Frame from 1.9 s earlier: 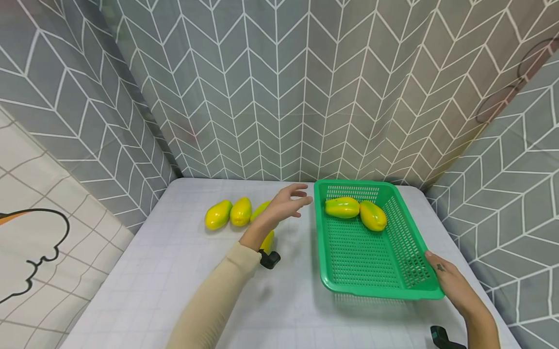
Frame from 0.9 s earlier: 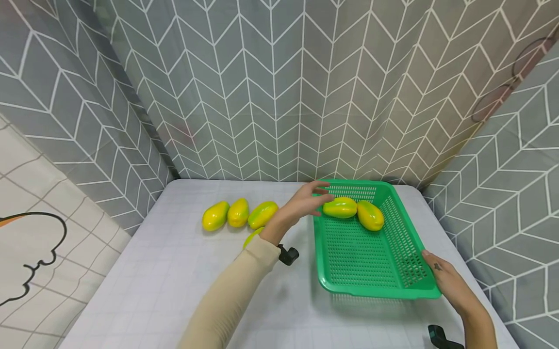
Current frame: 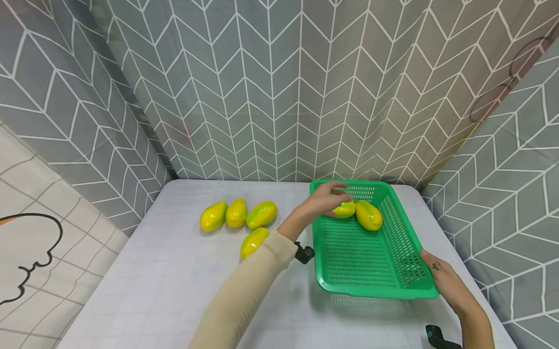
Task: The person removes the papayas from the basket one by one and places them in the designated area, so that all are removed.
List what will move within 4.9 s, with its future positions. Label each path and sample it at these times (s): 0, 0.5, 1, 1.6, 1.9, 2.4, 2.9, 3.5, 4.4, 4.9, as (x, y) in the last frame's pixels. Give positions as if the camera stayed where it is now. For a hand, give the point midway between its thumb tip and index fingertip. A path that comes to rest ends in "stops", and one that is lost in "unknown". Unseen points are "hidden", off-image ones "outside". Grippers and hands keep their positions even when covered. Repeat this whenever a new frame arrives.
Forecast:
left hand: (350, 192) (361, 195) (366, 196) (364, 202) (364, 204) (366, 207) (372, 209) (376, 212) stops

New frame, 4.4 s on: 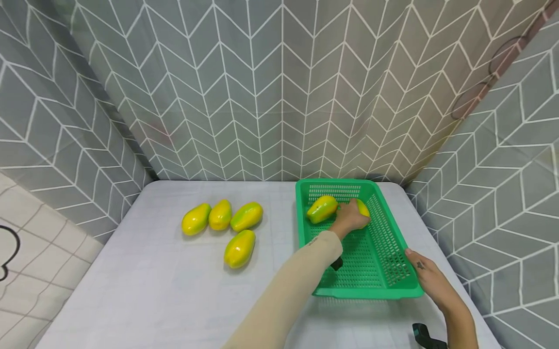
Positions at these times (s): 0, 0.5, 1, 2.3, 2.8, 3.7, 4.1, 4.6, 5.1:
yellow-green papaya: (360, 212) (359, 212) (362, 210) (358, 200) (339, 195) (296, 192) (278, 197) (253, 206) (236, 212)
left hand: (362, 211) (363, 211) (365, 207) (361, 192) (341, 187) (297, 184) (278, 188) (253, 197) (234, 205)

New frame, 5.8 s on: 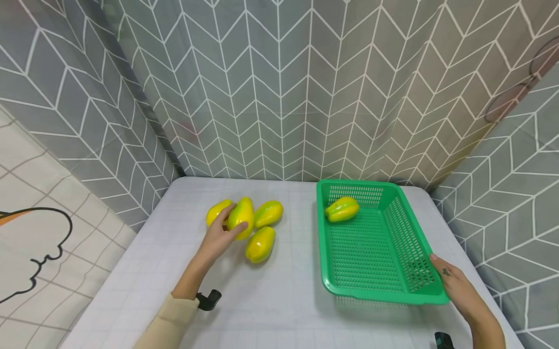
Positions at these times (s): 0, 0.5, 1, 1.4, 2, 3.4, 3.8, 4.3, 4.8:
yellow-green papaya: (241, 218) (235, 231) (233, 239) (234, 243) stops
left hand: (238, 215) (232, 227) (232, 234) (232, 237) (232, 238) (229, 215) (242, 205) (264, 197) (289, 190)

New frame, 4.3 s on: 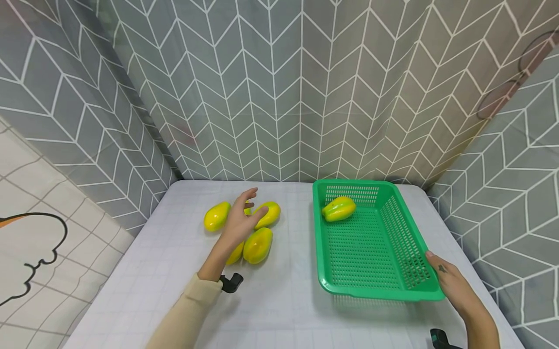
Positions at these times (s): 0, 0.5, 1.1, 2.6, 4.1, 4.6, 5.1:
left hand: (259, 198) (285, 190) (306, 184) (345, 183) (349, 199) unknown

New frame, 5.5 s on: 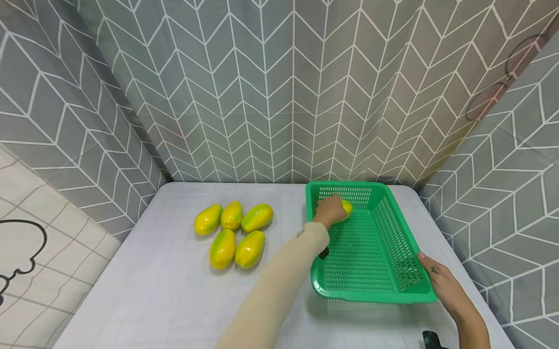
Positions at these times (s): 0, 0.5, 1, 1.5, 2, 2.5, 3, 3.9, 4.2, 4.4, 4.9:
yellow-green papaya: (337, 211) (338, 212) (341, 214) (345, 213) (350, 213) (345, 204) (336, 200) (293, 200) (274, 207) (263, 210) (229, 218)
left hand: (341, 207) (343, 207) (348, 216) (354, 213) (358, 208) (353, 195) (344, 190) (296, 188) (277, 194) (263, 197) (227, 205)

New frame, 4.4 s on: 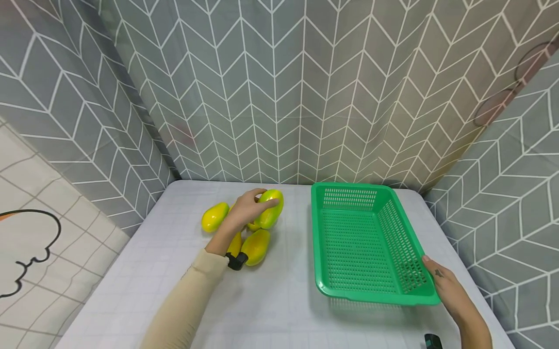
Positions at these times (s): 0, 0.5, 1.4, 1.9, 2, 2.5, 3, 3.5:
yellow-green papaya: (269, 209) (236, 217) (200, 238) (200, 248) (201, 248) (202, 251) (200, 253) hidden
left hand: (270, 196) (234, 204) (193, 225) (194, 236) stops

